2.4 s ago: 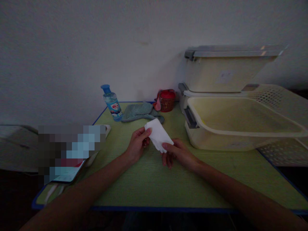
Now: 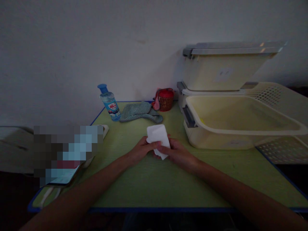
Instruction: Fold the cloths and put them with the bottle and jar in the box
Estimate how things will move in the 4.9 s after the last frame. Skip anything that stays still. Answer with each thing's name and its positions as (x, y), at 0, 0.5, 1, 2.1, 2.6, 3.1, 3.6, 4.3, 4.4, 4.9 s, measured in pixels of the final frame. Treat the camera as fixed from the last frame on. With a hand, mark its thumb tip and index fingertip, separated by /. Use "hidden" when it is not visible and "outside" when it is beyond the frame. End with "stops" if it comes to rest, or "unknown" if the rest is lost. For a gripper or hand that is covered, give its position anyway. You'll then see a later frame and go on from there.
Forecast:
folded white cloth: (158, 141) (158, 146) (157, 146) (156, 147) (157, 151) (160, 154) (158, 146) (157, 146) (156, 145) (157, 142)
left hand: (163, 141)/(168, 139) (161, 137)/(169, 136) (161, 139)/(170, 136) (153, 128)/(162, 130) (157, 132)/(166, 135) (161, 140)/(166, 137) (152, 127)/(165, 132) (156, 129)/(162, 135) (152, 127)/(160, 134) (155, 129)/(160, 131)
right hand: (156, 147)/(155, 146) (154, 153)/(156, 160) (154, 154)/(155, 163) (153, 154)/(154, 161) (154, 153)/(157, 157) (158, 145)/(159, 151) (154, 158)/(153, 155) (154, 157)/(154, 157) (154, 156)/(154, 157) (156, 149)/(155, 153)

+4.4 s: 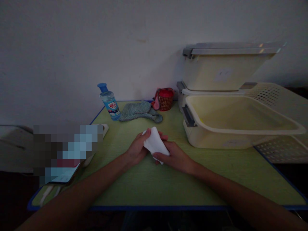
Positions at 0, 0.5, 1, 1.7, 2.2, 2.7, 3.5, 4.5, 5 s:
folded white cloth: (156, 144) (157, 141) (159, 137) (159, 147) (153, 156) (157, 168) (215, 115) (213, 155) (210, 161)
open cream plastic box: (236, 122) (236, 122) (236, 122) (236, 122) (236, 122) (236, 122) (278, 115) (228, 160) (225, 158)
left hand: (152, 126)/(160, 133) (155, 128)/(160, 130) (155, 130)/(156, 138) (158, 144)/(156, 142) (152, 143)/(152, 148) (156, 151)/(158, 149) (232, 143)/(222, 136) (194, 184)/(187, 193) (193, 182)/(186, 194)
right hand: (153, 155)/(154, 156) (156, 148)/(155, 153) (159, 143)/(157, 148) (163, 144)/(162, 134) (166, 154)/(158, 147) (162, 166)/(166, 150) (246, 111)/(246, 103) (223, 148)/(212, 146) (216, 155)/(215, 158)

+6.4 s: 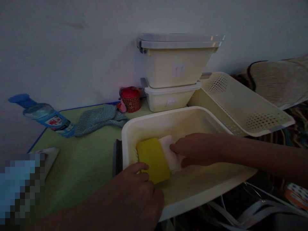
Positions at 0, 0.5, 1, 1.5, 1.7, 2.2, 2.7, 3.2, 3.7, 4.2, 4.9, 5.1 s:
folded white cloth: (171, 154) (176, 118) stops
grey-green woven cloth: (99, 118) (99, 118) (99, 118) (99, 118) (99, 118) (99, 118) (98, 118) (106, 127) (113, 131) (117, 149) (115, 146) (117, 148)
open cream plastic box: (185, 158) (183, 158) (194, 123) (193, 121) stops
left hand: (159, 201)/(153, 207) (156, 193)/(153, 210) (167, 147)/(170, 141) (163, 139)/(168, 123) (166, 141)/(168, 121) (125, 134)/(122, 114) (106, 133)/(97, 120) (108, 135)/(101, 122) (111, 139)/(108, 136) (111, 149)/(108, 152) (104, 137)/(106, 136) (106, 138)/(110, 138)
right hand: (184, 166)/(178, 157) (173, 199)/(174, 207) (179, 145)/(187, 146) (181, 132)/(187, 133) (181, 132)/(187, 133) (140, 172)/(141, 164) (116, 142)/(116, 127) (117, 145)/(121, 145) (116, 150)/(123, 148) (119, 151)/(124, 146) (115, 155)/(123, 145) (126, 149)/(127, 146)

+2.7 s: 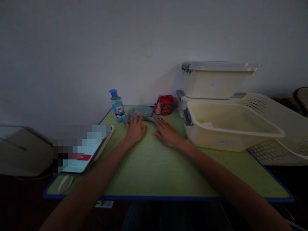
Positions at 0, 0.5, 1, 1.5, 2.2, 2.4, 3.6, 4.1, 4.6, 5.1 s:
grey-green woven cloth: (142, 114) (145, 122) (150, 126) (151, 140) (151, 137) (152, 139) (154, 142) (142, 128) (149, 137) (145, 146)
left hand: (146, 125)/(142, 114) (147, 127)/(143, 117) (151, 129)/(147, 128) (150, 137)/(148, 139) (150, 125)/(151, 125) (151, 126)/(152, 127) (156, 128)/(155, 128) unknown
right hand: (154, 133)/(154, 122) (155, 135)/(156, 136) (154, 138)/(157, 140) (156, 139)/(159, 138) (155, 141)/(159, 136) (162, 140)/(161, 139) (161, 129)/(164, 123) (162, 126)/(160, 120) (165, 122)/(163, 123) (157, 136)/(158, 135)

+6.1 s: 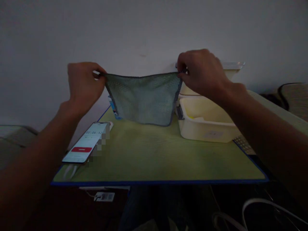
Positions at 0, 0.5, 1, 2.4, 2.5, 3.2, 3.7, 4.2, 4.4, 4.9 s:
grey-green woven cloth: (143, 98) (146, 136) (146, 141) stops
left hand: (105, 76)/(106, 75) (112, 146)/(116, 150) unknown
right hand: (179, 74)/(177, 76) (174, 151)/(173, 155) (158, 134)/(153, 132) (151, 127)/(157, 119) (151, 127)/(156, 118) (147, 131)/(149, 122) (150, 131)/(152, 122) (145, 144)/(146, 131) (145, 145)/(147, 132) (154, 147)/(155, 133)

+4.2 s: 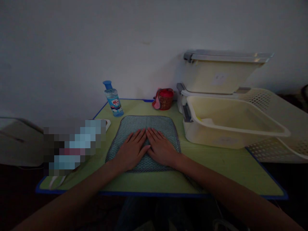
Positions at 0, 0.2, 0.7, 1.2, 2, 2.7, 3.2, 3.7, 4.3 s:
grey-green woven cloth: (146, 142) (146, 142) (146, 142) (146, 143) (148, 155) (149, 163) (149, 160) (149, 147) (149, 141)
left hand: (149, 146)/(148, 133) (145, 149)/(145, 135) (132, 154)/(133, 138) (143, 152)/(141, 137) (136, 191)/(144, 164) (115, 200)/(144, 181) (109, 196)/(135, 180) (128, 138)/(126, 144) (132, 129)/(130, 130)
right hand: (146, 147)/(146, 131) (145, 149)/(148, 133) (156, 151)/(156, 135) (145, 165)/(145, 143) (164, 204)/(154, 170) (173, 205)/(156, 185) (185, 195)/(166, 186) (182, 140)/(174, 139) (171, 129)/(168, 128)

